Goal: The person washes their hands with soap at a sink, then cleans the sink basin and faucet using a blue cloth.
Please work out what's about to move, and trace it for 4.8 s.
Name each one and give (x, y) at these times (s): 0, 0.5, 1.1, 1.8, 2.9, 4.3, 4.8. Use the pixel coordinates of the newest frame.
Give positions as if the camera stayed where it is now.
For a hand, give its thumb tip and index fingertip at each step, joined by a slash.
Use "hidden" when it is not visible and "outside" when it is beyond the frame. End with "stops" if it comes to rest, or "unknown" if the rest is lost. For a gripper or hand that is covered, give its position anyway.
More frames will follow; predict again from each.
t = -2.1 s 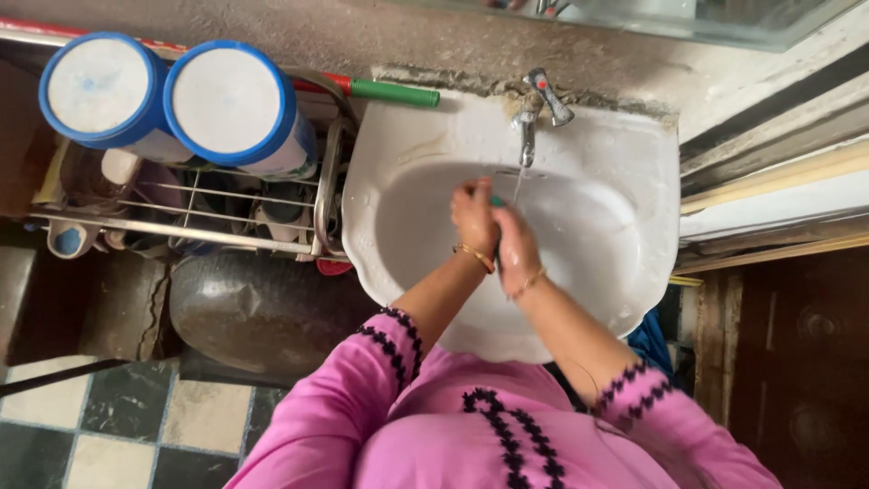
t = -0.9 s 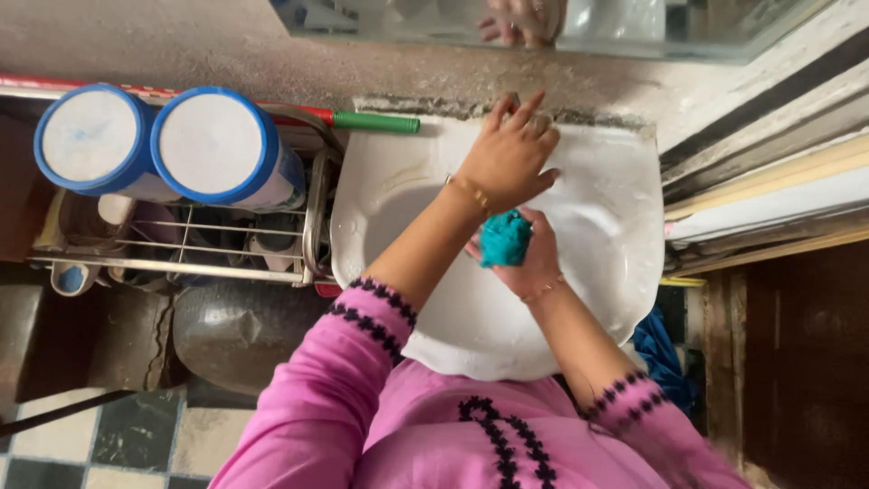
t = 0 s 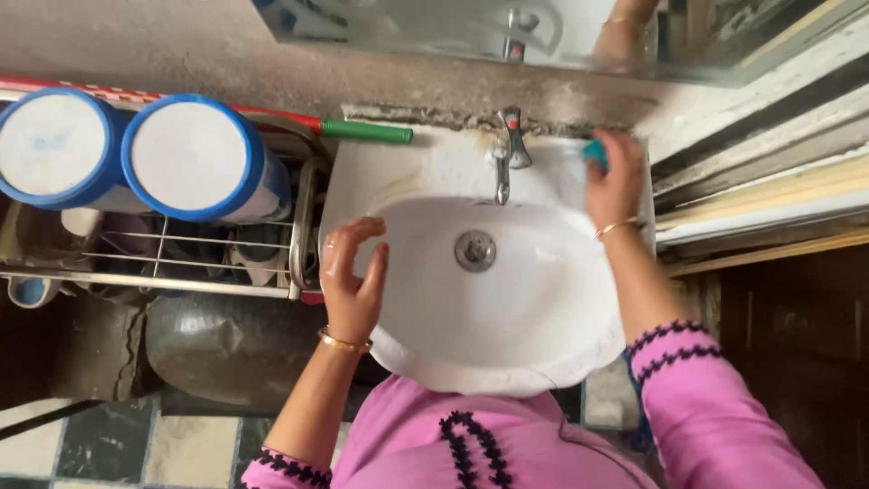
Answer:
teal blue cloth: (595, 153) (478, 239) (496, 248) (491, 258) (380, 291) (496, 235) (492, 258)
left hand: (384, 246)/(381, 229) (539, 163)/(538, 134) (554, 150)/(541, 130) (547, 149)/(537, 129) (300, 274)/(301, 260) (557, 153)/(554, 135) (485, 272)/(483, 239)
right hand: (590, 161)/(597, 132) (494, 219)/(475, 210) (490, 235)/(486, 225) (505, 237)/(479, 233) (377, 315)/(384, 282) (515, 223)/(497, 216) (494, 252)/(490, 251)

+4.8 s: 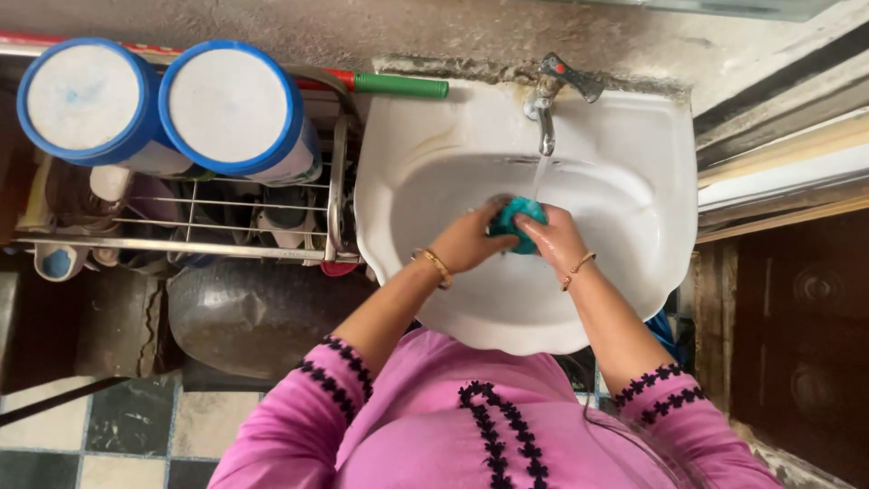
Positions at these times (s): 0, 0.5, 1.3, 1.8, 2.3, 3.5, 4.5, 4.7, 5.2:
teal blue cloth: (517, 223) (495, 228) (509, 222) (522, 214) (506, 215) (508, 210) (424, 123) (487, 93) (520, 223)
left hand: (512, 237)/(509, 203) (496, 210)/(493, 213) (523, 200)/(514, 202) (505, 232)/(504, 213) (510, 188)/(505, 194) (336, 430)/(336, 430) (322, 335)/(318, 324) (344, 288)/(342, 273) (359, 274)/(358, 262)
right hand: (518, 217)/(514, 217) (583, 145)/(607, 104) (577, 149)/(581, 142) (533, 204)/(535, 201) (512, 229)/(507, 225) (517, 189)/(502, 185) (421, 188)/(419, 107) (479, 145)/(484, 94) (540, 199)/(535, 201)

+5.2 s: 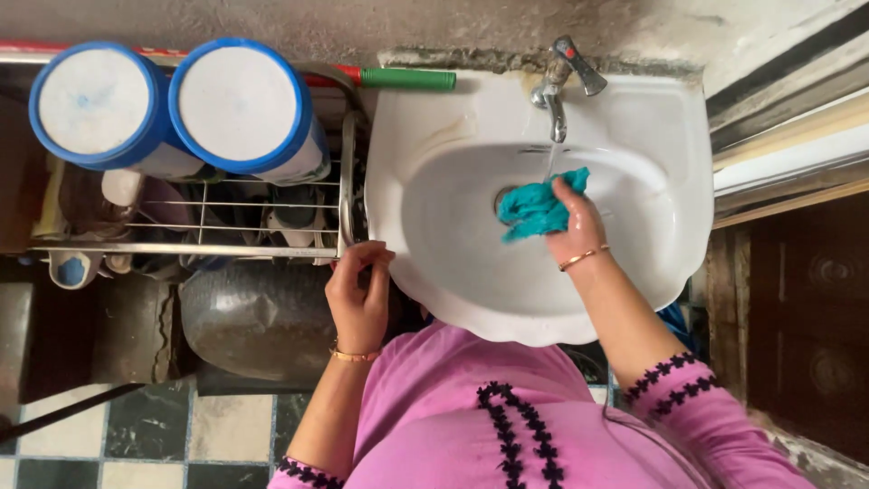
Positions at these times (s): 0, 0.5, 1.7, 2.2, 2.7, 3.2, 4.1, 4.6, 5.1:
teal blue cloth: (539, 206) (408, 202) (619, 228) (454, 235) (545, 271) (537, 219) (635, 102) (500, 106) (451, 84)
red pole with green grip: (335, 73) (335, 73) (335, 73) (335, 73) (335, 73) (335, 73) (335, 73) (335, 73) (337, 53)
left hand: (381, 258)/(380, 246) (371, 258)/(370, 245) (419, 228)/(417, 208) (429, 218)/(428, 202) (423, 217)/(426, 203) (425, 221)/(426, 209) (428, 222)/(426, 209) (437, 204)/(427, 181) (373, 53)/(394, 57)
right hand: (559, 181)/(554, 184) (402, 221)/(422, 185) (677, 279)/(643, 261) (455, 290)/(441, 242) (546, 304)/(531, 284) (553, 189)/(520, 186) (634, 121)/(652, 78) (494, 103)/(506, 61) (418, 154)/(444, 88)

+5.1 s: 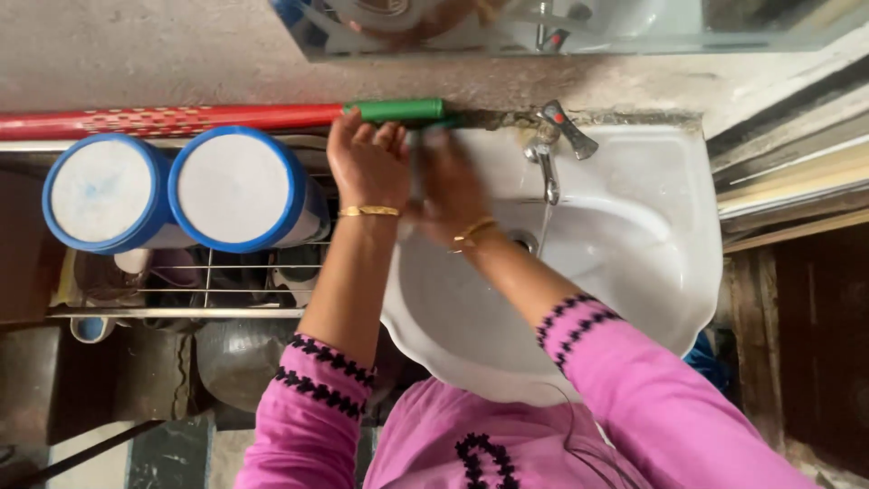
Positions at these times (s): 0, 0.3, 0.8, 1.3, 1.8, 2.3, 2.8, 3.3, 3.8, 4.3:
teal blue cloth: (429, 136) (381, 250) (502, 154) (514, 254) (366, 267) (498, 295) (574, 292) (509, 201) (417, 279) (510, 305)
red pole with green grip: (315, 115) (324, 126) (324, 136) stops
left hand: (350, 113)/(375, 110) (357, 132)/(374, 117) (440, 285)/(395, 227) (412, 318)/(414, 294) (377, 334)/(375, 315) (446, 304)/(415, 258) (433, 297)/(418, 263) (430, 289)/(398, 253) (438, 293)/(397, 250) (446, 300)/(397, 256)
right hand: (401, 203)/(422, 140) (388, 287)/(366, 267) (513, 191)/(501, 156) (536, 230)/(509, 225) (405, 317)/(374, 295) (498, 342)/(489, 297) (552, 349)/(558, 291) (532, 220)/(517, 205) (424, 299)/(428, 299) (528, 358)/(523, 326)

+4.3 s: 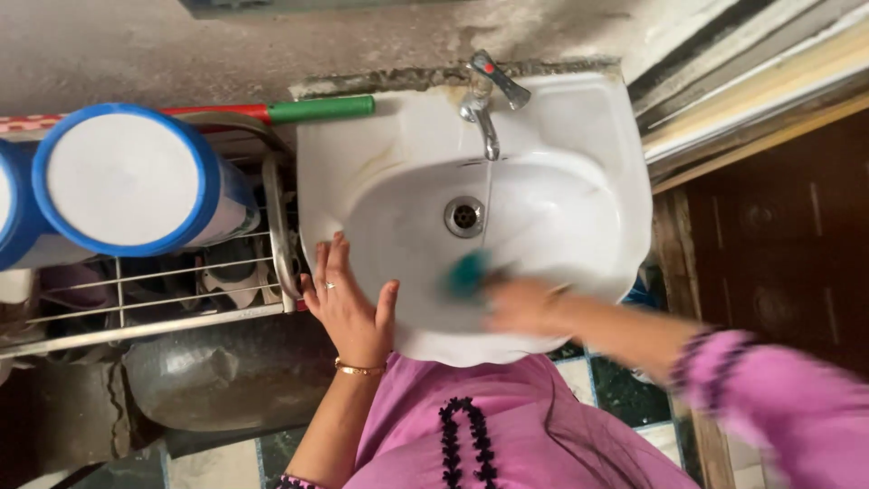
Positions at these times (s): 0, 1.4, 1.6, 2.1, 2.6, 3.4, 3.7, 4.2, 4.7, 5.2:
teal blue cloth: (467, 273) (545, 195) (500, 251) (538, 228) (496, 168) (486, 211) (495, 211) (411, 324) (438, 287) (376, 269)
left hand: (399, 278)/(341, 240) (396, 271)/(348, 240) (398, 271)/(350, 239) (400, 270)/(352, 238) (395, 272)/(346, 240) (397, 272)/(354, 243) (380, 273)/(339, 240) (394, 291)/(353, 251) (419, 269)/(390, 228) (409, 285)/(344, 245)
right hand: (491, 322)/(483, 292) (526, 248)/(540, 240) (499, 273)/(504, 260) (528, 253)/(538, 251) (455, 185)/(464, 174) (500, 188)/(477, 186) (508, 192)/(482, 183) (424, 333)/(407, 293) (450, 303)/(429, 259) (383, 281)/(376, 241)

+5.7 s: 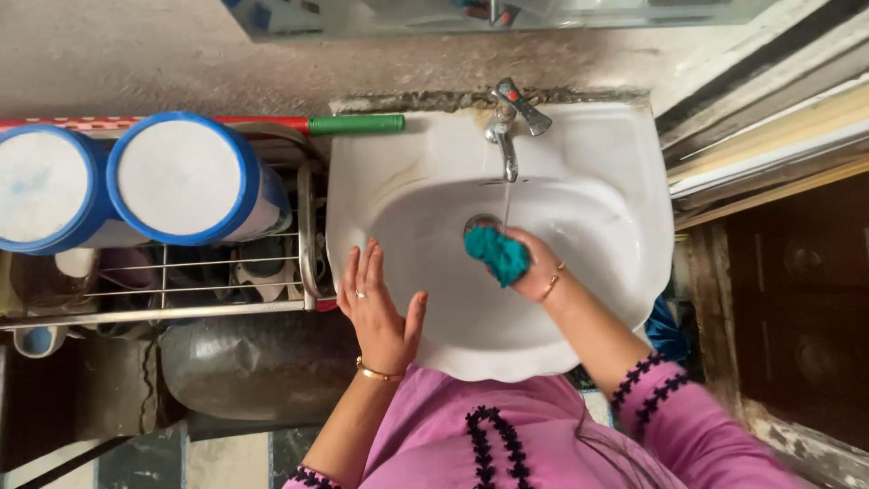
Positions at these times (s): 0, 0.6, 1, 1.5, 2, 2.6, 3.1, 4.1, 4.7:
teal blue cloth: (497, 253) (525, 135) (535, 177) (510, 203) (600, 163) (496, 191) (406, 177) (542, 234) (528, 265)
left hand: (422, 293)/(373, 254) (421, 293)/(372, 256) (421, 292)/(375, 255) (429, 294)/(386, 258) (424, 292)/(388, 260) (408, 296)/(376, 267) (410, 298)/(370, 266) (168, 339)/(143, 331) (53, 304)/(60, 303)
right hand: (505, 230)/(489, 230) (510, 145)/(509, 109) (522, 154)/(524, 151) (513, 180)/(511, 196) (596, 171)/(603, 145) (515, 196)/(504, 171) (399, 221)/(400, 170) (521, 224)/(524, 228) (511, 261)/(513, 263)

